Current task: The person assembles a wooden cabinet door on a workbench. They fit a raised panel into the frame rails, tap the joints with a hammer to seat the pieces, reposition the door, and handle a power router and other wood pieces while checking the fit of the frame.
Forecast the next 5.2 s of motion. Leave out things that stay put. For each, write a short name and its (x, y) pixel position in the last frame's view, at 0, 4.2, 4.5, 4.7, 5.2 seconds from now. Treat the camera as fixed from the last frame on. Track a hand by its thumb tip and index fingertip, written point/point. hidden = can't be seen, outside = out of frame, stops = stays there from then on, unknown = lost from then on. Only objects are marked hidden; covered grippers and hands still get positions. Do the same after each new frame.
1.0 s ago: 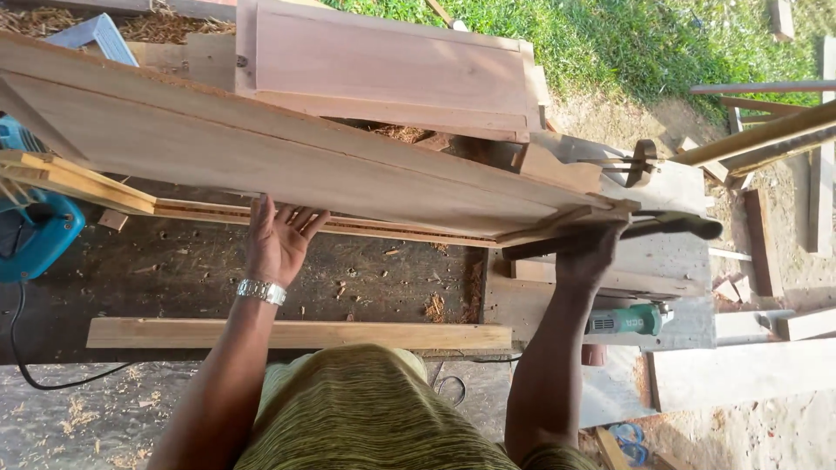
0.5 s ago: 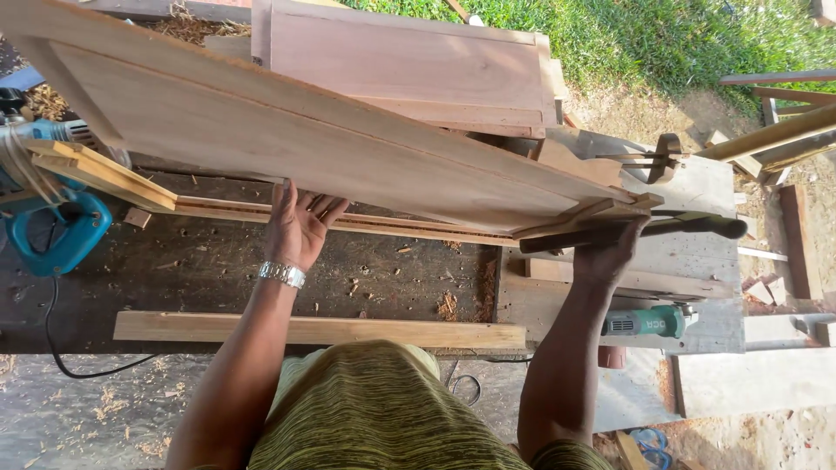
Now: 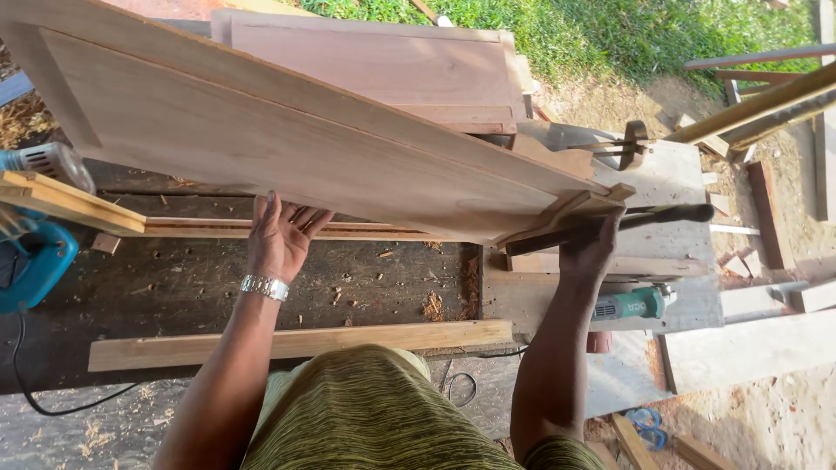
raised wooden door panel: (307, 141) (330, 260) (343, 253) (340, 256) (303, 247)
claw hammer: (624, 222) hidden (569, 256) stops
left hand: (274, 195)/(283, 184) (245, 254)/(217, 244) (240, 250)/(214, 245) (240, 249)/(219, 242) (226, 246)/(215, 237)

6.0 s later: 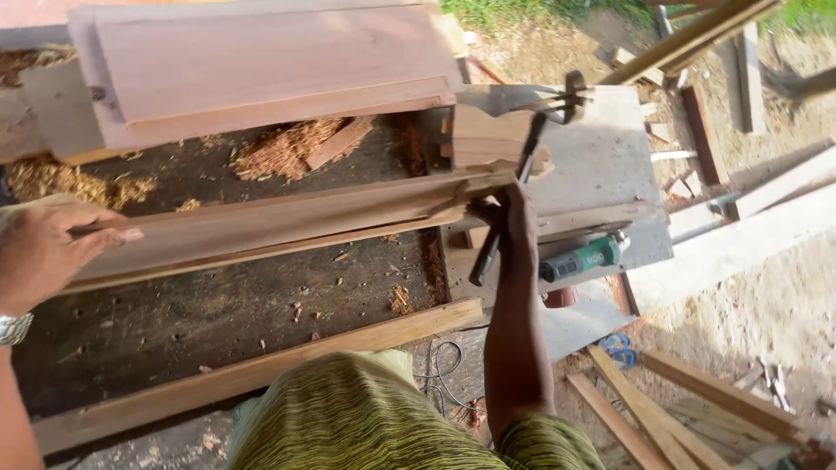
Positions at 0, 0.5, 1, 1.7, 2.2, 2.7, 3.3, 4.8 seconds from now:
raised wooden door panel: (255, 228) (258, 204) (235, 216) (223, 219) (215, 220) (218, 224) (210, 234) (210, 237)
claw hammer: (509, 196) (492, 175) (500, 187) (493, 224) (492, 228) (480, 231) stops
left hand: (128, 243)/(123, 233) (171, 220)/(161, 176) (451, 176)/(436, 139) (446, 175)/(430, 143) (442, 183)/(437, 139) (434, 181)/(425, 146) (429, 185)/(419, 156) (413, 201)/(408, 167)
right hand: (509, 174)/(487, 175) (492, 156)/(467, 172) (492, 166)/(474, 174) (479, 233)/(487, 221) (475, 232)/(483, 226) (469, 245)/(478, 238) (467, 248)/(473, 238) (469, 238)/(476, 234)

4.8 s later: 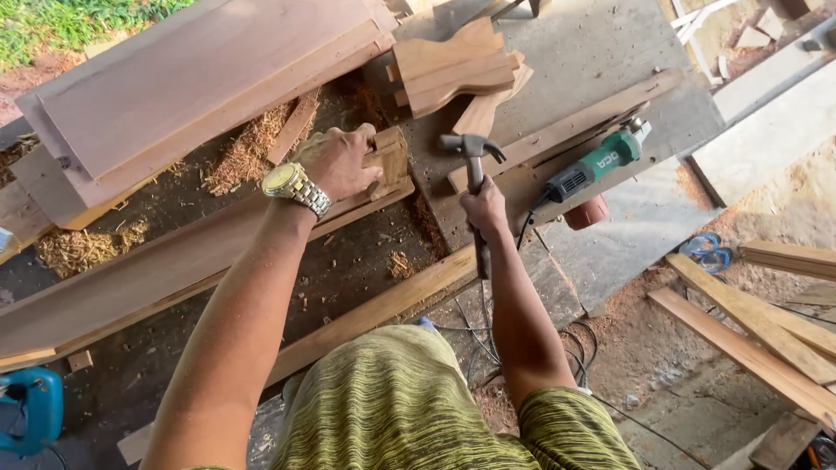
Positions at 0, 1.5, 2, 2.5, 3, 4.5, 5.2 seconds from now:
raised wooden door panel: (183, 256) (187, 251) (185, 256) (199, 254) (200, 262) (198, 261) (204, 267)
claw hammer: (477, 193) (470, 171) (482, 155) (471, 169) (467, 178) (500, 182) (473, 195)
left hand: (378, 174)/(366, 140) (380, 179)/(368, 145) (381, 179)/(366, 147) (386, 187)/(371, 158) (388, 181)/(371, 159) (392, 186)/(370, 168) (388, 190)/(372, 152)
right hand: (465, 196)/(474, 191) (458, 171)/(451, 160) (466, 162)/(477, 152) (458, 178)/(441, 123) (458, 184)/(434, 131) (479, 183)/(503, 133) (457, 206)/(467, 154)

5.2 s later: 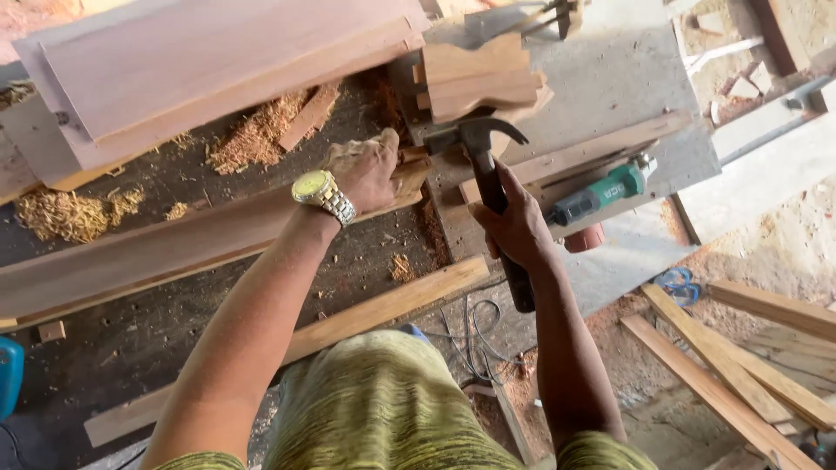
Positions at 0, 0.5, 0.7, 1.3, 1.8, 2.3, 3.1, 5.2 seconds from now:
claw hammer: (496, 202) (510, 204) (530, 239) (503, 246) (513, 243) (512, 263) (512, 263) hidden
long wooden stile: (300, 343) (300, 343) (300, 343) (300, 343) (300, 343) (300, 343) (334, 346) outside
left hand: (399, 182)/(388, 141) (399, 184)/(386, 153) (392, 184)/(382, 152) (285, 235)/(259, 163) (61, 424)/(51, 419) (88, 448)/(67, 447) (145, 448)/(139, 427) outside
right hand: (474, 209)/(490, 157) (487, 211)/(502, 175) (513, 236)/(528, 210) (497, 260)/(506, 238) (508, 266)/(515, 257) (501, 276)/(503, 271) (521, 269)/(522, 262) unknown

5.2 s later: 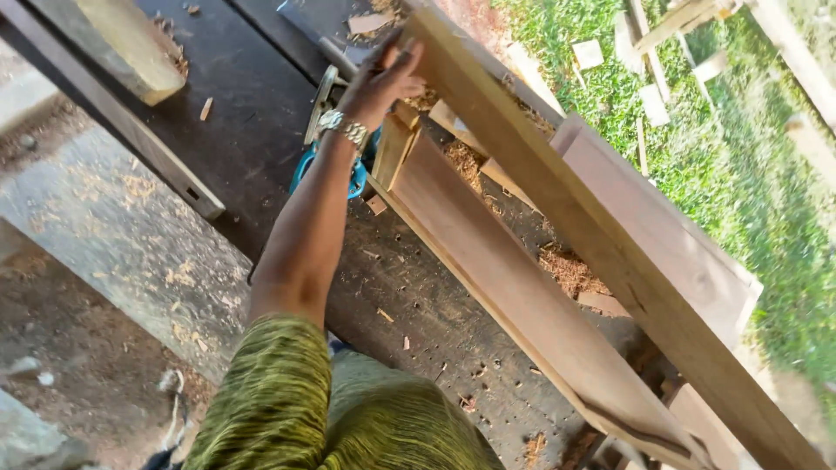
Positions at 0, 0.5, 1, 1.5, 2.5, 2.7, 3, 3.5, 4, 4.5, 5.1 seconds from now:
raised wooden door panel: (522, 298) (522, 298) (495, 280) (480, 286) (482, 281) (489, 279) (485, 272) (484, 273) (495, 280) (507, 285) (505, 273)
long wooden stile: (614, 255) (609, 230) (541, 238) (510, 242) (476, 140) (476, 140) (484, 188) (516, 205) (589, 208) (594, 232) (554, 235)
L-shaped grooved wooden door frame: (496, 320) (496, 320) (479, 297) (470, 300) (459, 280) (481, 296) (473, 286) (471, 291) (469, 297) (478, 307) (484, 302)
left hand: (413, 48)/(414, 22) (397, 69)/(421, 61) (380, 63)/(412, 88) (412, 79)/(426, 138) (418, 82)/(440, 130) (408, 80)/(439, 121) (369, 83)/(414, 107) (352, 92)/(399, 106) (352, 78)/(394, 82) (340, 65)/(376, 58) (371, 71)/(406, 71)

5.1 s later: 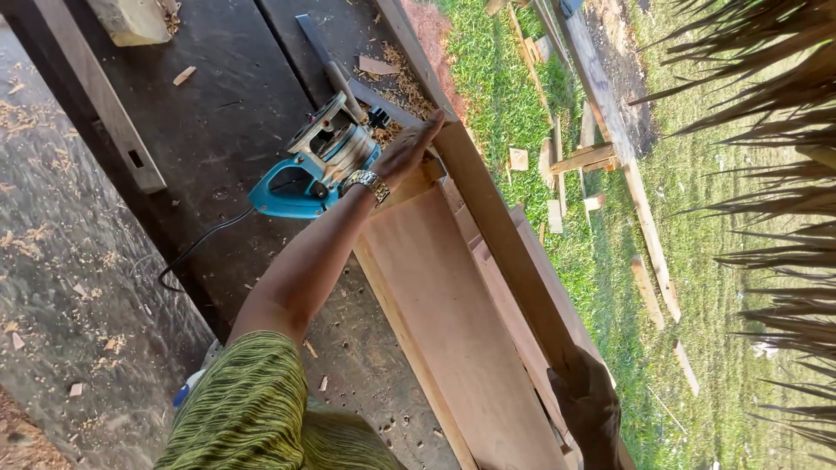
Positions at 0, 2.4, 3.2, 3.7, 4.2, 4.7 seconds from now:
long wooden stile: (538, 307) (551, 370) (544, 387) (556, 435) outside (546, 437)
left hand: (437, 116)/(451, 125) (564, 336)/(599, 321) outside/(572, 448) outside/(568, 457) outside outside/(556, 458)
right hand: (550, 374)/(578, 349) (545, 387)/(569, 371) outside outside outside outside

